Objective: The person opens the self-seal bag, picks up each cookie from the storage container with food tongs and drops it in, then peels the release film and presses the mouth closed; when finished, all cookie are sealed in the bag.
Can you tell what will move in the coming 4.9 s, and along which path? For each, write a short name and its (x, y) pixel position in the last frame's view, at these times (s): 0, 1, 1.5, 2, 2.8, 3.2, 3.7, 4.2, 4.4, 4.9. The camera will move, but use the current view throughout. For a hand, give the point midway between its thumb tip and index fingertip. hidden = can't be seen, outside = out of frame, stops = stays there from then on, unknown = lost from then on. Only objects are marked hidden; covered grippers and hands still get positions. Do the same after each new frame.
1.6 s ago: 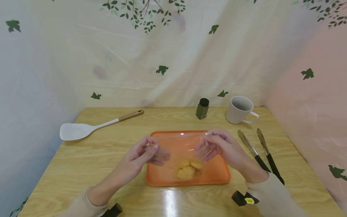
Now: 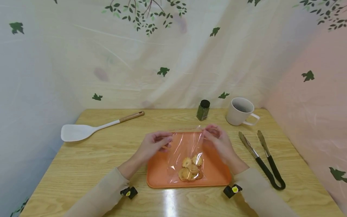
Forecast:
left hand: (172, 137) (177, 140) (178, 144) (180, 144) (179, 144) (179, 145) (180, 146) (180, 147) (179, 147) (176, 145)
right hand: (205, 129) (181, 136) (179, 136) (180, 140) (180, 142) (180, 142) (180, 142) (181, 141) (181, 140) (178, 143)

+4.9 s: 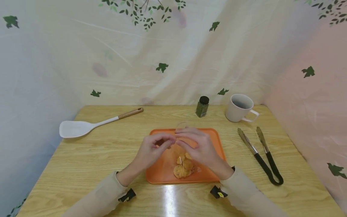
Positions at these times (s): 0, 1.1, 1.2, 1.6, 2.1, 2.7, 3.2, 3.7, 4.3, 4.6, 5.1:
clear self-seal bag of cookies: (180, 158) (179, 158) (179, 158) (177, 158) (175, 157) (175, 155) (175, 157) (176, 156) (177, 154) (176, 154) (172, 155)
thin clear release film strip: hidden hidden hidden hidden hidden hidden hidden hidden (198, 122) (214, 116) (237, 124)
left hand: (175, 142) (176, 146) (176, 146) (174, 144) (172, 145) (165, 138) (168, 141) (168, 142) (161, 139) (159, 141) (158, 141)
right hand: (176, 139) (180, 139) (179, 138) (175, 136) (176, 133) (181, 123) (169, 137) (176, 134) (207, 116) (225, 110) (246, 110)

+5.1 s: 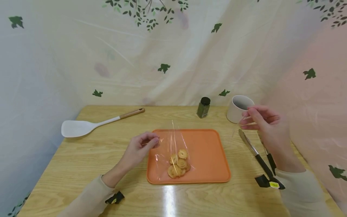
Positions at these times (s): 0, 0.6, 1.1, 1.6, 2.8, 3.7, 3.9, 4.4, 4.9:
thin clear release film strip: (239, 125) (240, 155) (230, 155) (228, 152) (228, 152) hidden hidden hidden hidden
left hand: (159, 141) (159, 138) (159, 140) (161, 141) (164, 138) (163, 133) (163, 133) (161, 131) (162, 135)
right hand: (248, 112) (238, 145) (227, 147) (226, 141) (170, 132) (169, 131) (172, 130) (186, 127) (194, 133)

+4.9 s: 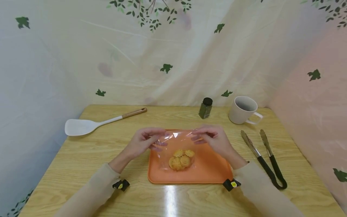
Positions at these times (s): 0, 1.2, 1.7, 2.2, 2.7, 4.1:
left hand: (164, 134) (170, 137) (173, 140) (175, 142) (171, 142) (167, 145)
right hand: (196, 133) (201, 137) (188, 134) (180, 142) (191, 143) (190, 146)

